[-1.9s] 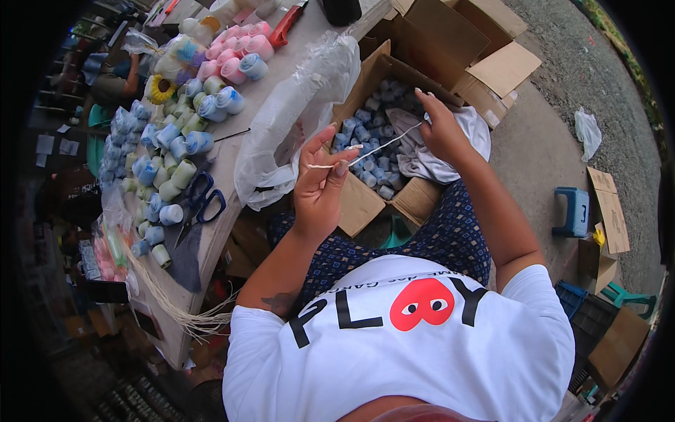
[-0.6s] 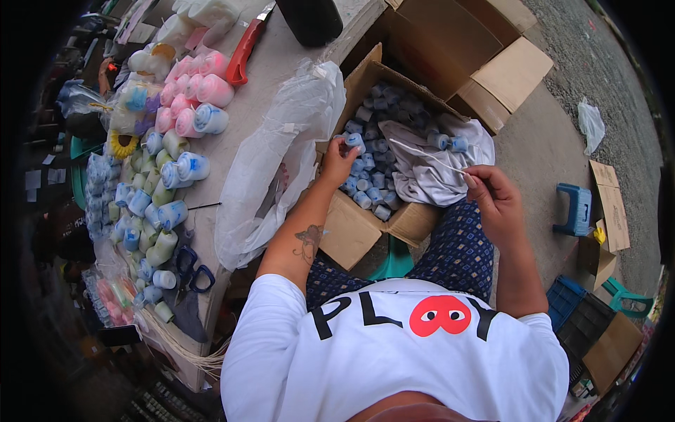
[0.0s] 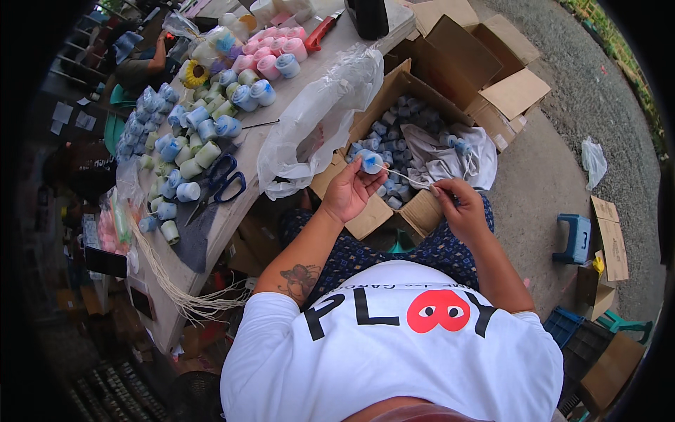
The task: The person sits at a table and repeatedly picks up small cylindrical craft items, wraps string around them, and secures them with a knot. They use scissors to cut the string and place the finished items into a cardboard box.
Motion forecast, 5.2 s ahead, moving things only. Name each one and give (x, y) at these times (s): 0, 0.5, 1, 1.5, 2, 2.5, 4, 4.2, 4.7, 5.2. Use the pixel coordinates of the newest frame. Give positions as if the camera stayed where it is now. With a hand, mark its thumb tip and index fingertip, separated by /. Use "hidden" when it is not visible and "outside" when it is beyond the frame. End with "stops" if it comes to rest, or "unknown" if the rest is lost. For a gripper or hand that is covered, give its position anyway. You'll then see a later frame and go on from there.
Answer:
long white wick string: (409, 178) (412, 187) (378, 173) (366, 136) (299, 83) (394, 141) (412, 183) (409, 184) (409, 192) (414, 189)
small blue candle: (461, 146) (461, 146) (461, 146) (426, 124) (454, 113) hidden hidden hidden hidden hidden
small blue marbled candle: (370, 162) (377, 168) (405, 183) (449, 107) (457, 64) hidden (462, 146) stops
small white and pale blue candle: hidden hidden hidden hidden hidden hidden (375, 166) (372, 165) (381, 170) (388, 172)
left hand: (355, 158)/(373, 157) (371, 168)/(377, 161) (394, 177)/(400, 159) (272, 180)/(306, 146) (67, 238)/(51, 214) (349, 134)/(372, 123) (363, 155)/(378, 158) (357, 158)/(374, 159) (371, 166)/(382, 164) (383, 171)/(383, 164)
right hand: (436, 192)/(436, 187) (430, 199)/(432, 194) (413, 204)/(420, 181) (434, 113)/(442, 97) (452, 79)/(453, 57) (454, 117)/(454, 103) (433, 200)/(435, 199) (430, 202)/(432, 201) (423, 206)/(423, 201) (417, 199)/(417, 191)

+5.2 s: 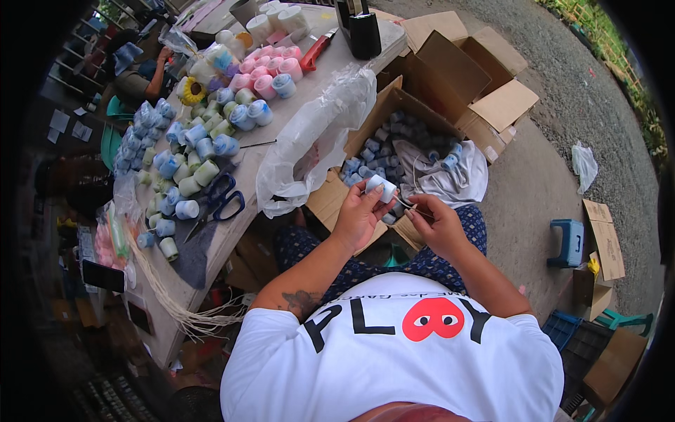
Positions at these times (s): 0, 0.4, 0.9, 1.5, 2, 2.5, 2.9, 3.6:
long white wick string: (406, 205) (403, 199) (414, 181) (383, 157) (406, 164) (416, 167) (423, 167) (404, 181)
small white and pale blue candle: (381, 189) (387, 192) (396, 200) (433, 137) (449, 161) stops
left hand: (376, 188)/(376, 181) (384, 193)/(381, 184) (399, 207)/(390, 190) (351, 170)/(352, 165) (366, 143)/(368, 143) (371, 185)/(365, 169) (379, 187)/(382, 183) (360, 158)/(375, 158)
right hand: (410, 214)/(410, 206) (406, 209)/(407, 203) (402, 219)/(410, 190) (439, 141)/(439, 123) (422, 183)/(417, 184) (435, 181)/(434, 180) (441, 182)/(439, 180) (429, 192)/(429, 189)

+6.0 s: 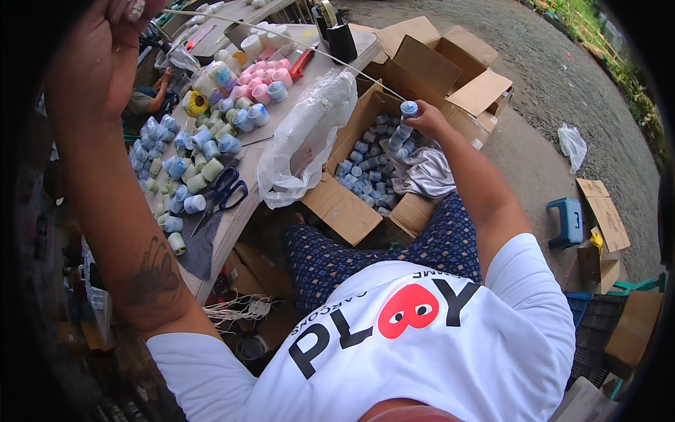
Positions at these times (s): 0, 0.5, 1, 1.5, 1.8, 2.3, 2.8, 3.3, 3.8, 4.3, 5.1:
long white wick string: (301, 43) (327, 165) (353, 170) (367, 169) (464, 134) (458, 161) (422, 178) (382, 171) (386, 175) (391, 181) (392, 177)
small blue marbled candle: (409, 110) (386, 182) (389, 192) (391, 197) (393, 201) (393, 201) (393, 201) (393, 201) (393, 201) hidden hidden
small blue marbled candle: hidden hidden hidden hidden hidden (343, 174) (361, 168) (353, 169) (357, 171) (373, 177) (377, 184)
right hand: (403, 123)/(408, 111) (386, 197)/(391, 183) (389, 196)/(391, 185) (379, 189)/(365, 176) (484, 142)/(467, 135) (484, 139)/(479, 137) (431, 161)/(428, 161) (402, 183)/(402, 178) (404, 188)/(405, 183) (399, 186)/(399, 180) (403, 185)/(397, 178)

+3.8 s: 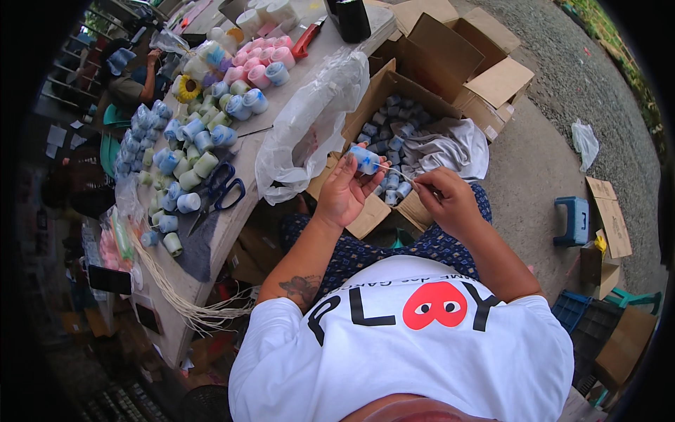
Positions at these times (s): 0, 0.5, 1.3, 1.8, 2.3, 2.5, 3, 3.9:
long white wick string: (399, 173) (404, 181) (406, 176) (402, 130) (388, 112) (430, 79) (434, 92) (388, 172)
small blue marbled candle: (365, 160) (381, 167) (385, 173) (391, 155) (393, 202) (401, 191) stops
left hand: (348, 156)/(364, 146) (374, 163)/(382, 147) (380, 169)/(385, 148) (383, 138)/(400, 131) (368, 63)/(387, 54) (369, 79)/(380, 76) (372, 186)/(374, 183) (330, 151)/(344, 150)
right hand: (417, 189)/(419, 184) (413, 186)/(413, 180) (416, 185)/(411, 177) (379, 171)/(383, 142) (405, 163)/(381, 148) (465, 113)/(444, 117) (465, 115)/(455, 112) (421, 188)/(422, 183)

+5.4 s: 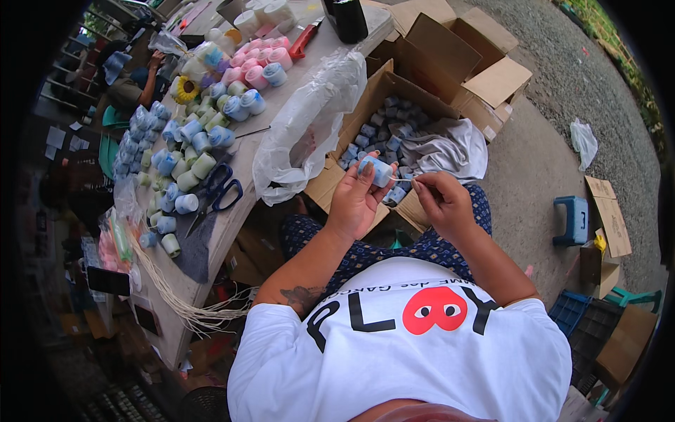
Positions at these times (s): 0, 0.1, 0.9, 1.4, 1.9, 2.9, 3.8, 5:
long white wick string: (402, 179) (403, 180) (408, 184) (411, 180) (356, 153) (456, 121) (392, 178) (383, 203)
small light blue candle: (374, 171) (376, 171) (388, 179) (392, 184) (390, 162) (417, 166) (417, 166) hidden
small white candle with blue spots: hidden hidden hidden hidden hidden hidden (357, 167) (347, 193)
left hand: (367, 166)/(377, 155) (367, 166)/(377, 155) (388, 180)/(386, 156) (373, 173)/(386, 159) (330, 147)/(346, 132) (360, 173)/(360, 173) (341, 157)/(360, 158) (326, 188)/(355, 179)
right hand: (417, 188)/(418, 182) (415, 188)/(418, 182) (410, 193)/(409, 186) (407, 195)/(410, 168) (394, 176)/(392, 147) (497, 106)/(487, 100) (417, 189)/(410, 178) (409, 216)/(409, 208)

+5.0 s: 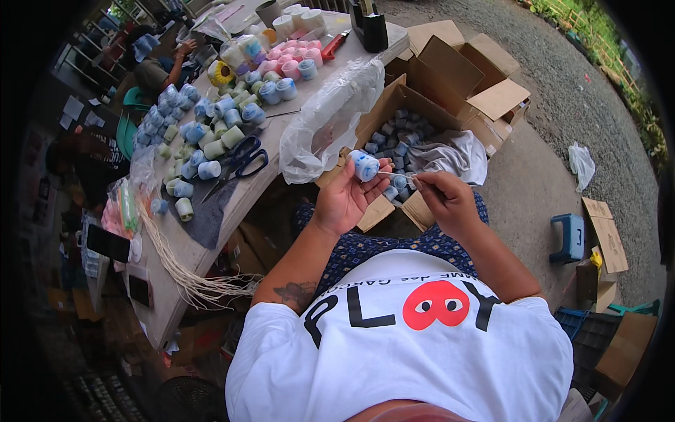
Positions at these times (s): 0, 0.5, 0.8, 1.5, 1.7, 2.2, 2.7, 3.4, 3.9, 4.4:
long white wick string: (395, 174) (407, 176) (381, 169) (385, 191) hidden hidden hidden (377, 162) (383, 176) (455, 167)
small white candle with blue spots: (364, 166) (386, 170) (397, 174) (403, 179) (403, 179) (402, 181) (401, 180) (377, 179) (386, 184) (407, 180)
left hand: (347, 158)/(372, 155) (375, 169)/(382, 150) (387, 174)/(389, 149) (383, 172)/(391, 162) (385, 172)/(387, 165) (390, 173)/(391, 169) (390, 168)/(391, 169) (369, 146)/(373, 148) (391, 175)/(387, 149) (409, 198)/(409, 162)
right hand: (418, 186)/(418, 180) (413, 185)/(412, 176) (405, 197)/(415, 156) (401, 199)/(406, 166) (400, 200)/(405, 166) (401, 202)/(403, 171) (395, 196)/(401, 171) (375, 190)/(369, 167) (393, 170)/(384, 177) (438, 168)/(422, 170)

